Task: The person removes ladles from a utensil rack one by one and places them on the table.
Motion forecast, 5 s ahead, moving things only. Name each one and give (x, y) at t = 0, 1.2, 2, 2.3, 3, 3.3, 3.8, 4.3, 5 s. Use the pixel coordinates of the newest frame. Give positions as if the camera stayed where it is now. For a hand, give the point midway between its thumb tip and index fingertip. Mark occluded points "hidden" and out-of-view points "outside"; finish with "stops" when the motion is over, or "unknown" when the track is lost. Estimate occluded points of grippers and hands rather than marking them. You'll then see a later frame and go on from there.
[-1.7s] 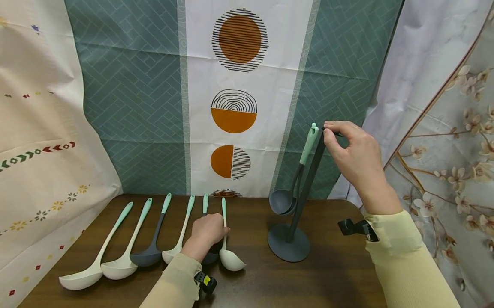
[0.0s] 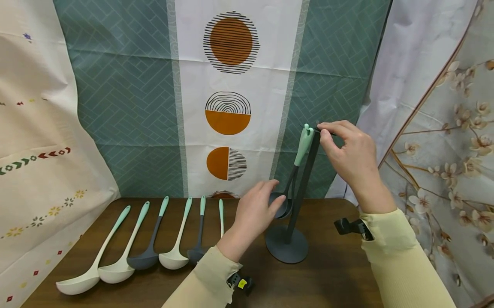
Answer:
dark gray ladle with mint handle: (293, 175) (295, 178) (296, 180) (293, 181) (282, 181) (275, 181) (265, 183) (255, 188) (252, 201)
left hand: (280, 191) (289, 190) (290, 195) (290, 195) (282, 196) (276, 198) (265, 201) (255, 204) (252, 214)

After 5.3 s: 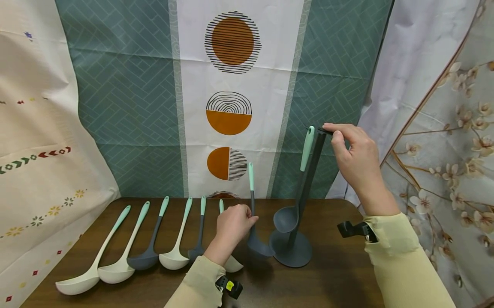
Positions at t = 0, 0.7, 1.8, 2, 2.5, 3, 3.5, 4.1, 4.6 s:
dark gray ladle with mint handle: (253, 210) (250, 221) (243, 229) stops
left hand: (251, 221) (248, 233) (240, 237) (240, 237) (240, 239) (240, 236) (250, 218) (266, 204) (282, 194)

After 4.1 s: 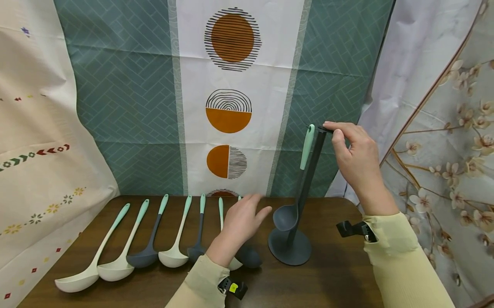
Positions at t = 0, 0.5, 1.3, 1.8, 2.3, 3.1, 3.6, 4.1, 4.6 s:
dark gray ladle with mint handle: (300, 180) (300, 180) (300, 180) (301, 179) (301, 179) (298, 178) (294, 178) (289, 181) (284, 186)
left hand: (265, 203) (282, 193) (296, 190) (297, 191) (297, 193) (296, 195) (293, 197) (289, 198) (284, 204)

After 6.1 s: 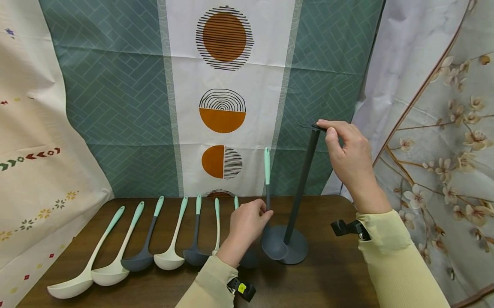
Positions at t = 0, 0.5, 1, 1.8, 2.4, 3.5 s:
dark gray ladle with mint handle: (268, 203) (265, 210) (263, 215) (259, 222) (257, 226) (255, 230)
left hand: (267, 215) (263, 221) (261, 225) (258, 232) (255, 235) (254, 234)

